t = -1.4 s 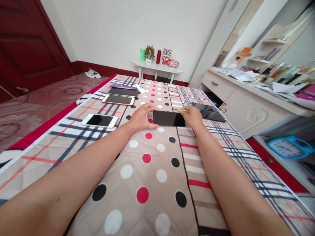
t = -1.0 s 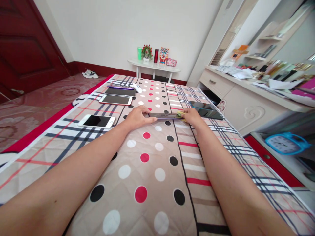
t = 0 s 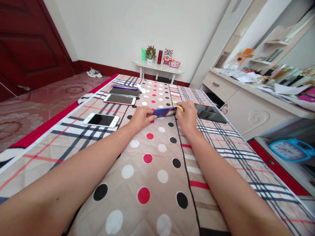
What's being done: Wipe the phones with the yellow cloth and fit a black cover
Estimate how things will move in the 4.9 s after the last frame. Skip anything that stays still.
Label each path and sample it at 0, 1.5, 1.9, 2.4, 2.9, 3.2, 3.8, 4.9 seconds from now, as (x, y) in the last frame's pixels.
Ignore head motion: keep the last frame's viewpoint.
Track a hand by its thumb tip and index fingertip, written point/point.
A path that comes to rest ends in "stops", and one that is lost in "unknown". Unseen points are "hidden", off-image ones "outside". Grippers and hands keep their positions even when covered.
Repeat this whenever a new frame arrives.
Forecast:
yellow cloth: (179, 108) (185, 111) (182, 114) (173, 115) (173, 116) (174, 112) (172, 107) (172, 111)
left hand: (156, 117)/(150, 119) (156, 121)/(155, 108) (156, 121)/(154, 108) (160, 121)/(153, 108) (160, 126)/(163, 119) (160, 125)/(163, 113) (160, 128)/(164, 107) (157, 120)/(153, 102)
right hand: (179, 109)/(175, 105) (187, 111)/(184, 106) (183, 115)/(178, 111) (173, 117)/(169, 115) (168, 110)/(168, 115) (168, 109)/(169, 114) (173, 106)/(174, 109) (167, 112)/(168, 110)

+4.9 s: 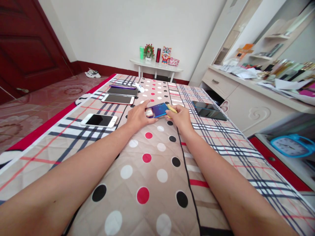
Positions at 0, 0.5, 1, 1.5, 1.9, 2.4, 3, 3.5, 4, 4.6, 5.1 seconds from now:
blue-purple smartphone: (158, 110) (162, 111) (164, 115) (165, 113) (167, 119) (162, 118) (161, 115) (164, 109) (159, 110) stops
yellow cloth: (171, 109) (178, 114) (187, 110) (159, 119) (181, 112) (164, 114) (162, 125) (162, 138) stops
left hand: (156, 119)/(151, 101) (158, 124)/(155, 102) (156, 123)/(155, 104) (155, 123)/(155, 105) (158, 127)/(160, 107) (158, 126)/(158, 104) (155, 123)/(155, 105) (151, 107)/(149, 114) (148, 106)/(147, 116) stops
right hand: (165, 111)/(167, 109) (175, 109)/(177, 109) (186, 109)/(186, 109) (158, 118)/(155, 118) (181, 112)/(177, 110) (167, 115)/(161, 114) (160, 122)/(157, 122) (164, 115)/(164, 120) stops

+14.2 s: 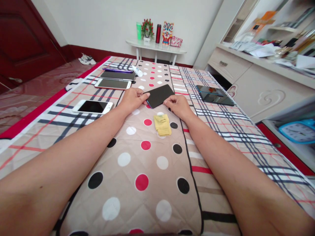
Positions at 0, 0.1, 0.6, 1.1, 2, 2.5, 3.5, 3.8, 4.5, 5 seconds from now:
left hand: (149, 94)/(145, 102) (149, 94)/(145, 102) (149, 94)/(145, 102) (149, 94)/(145, 102) (149, 94)/(146, 101) (149, 94)/(146, 101) (149, 94)/(145, 101) (149, 95)/(146, 101) (149, 95)/(145, 101) (149, 95)/(149, 93)

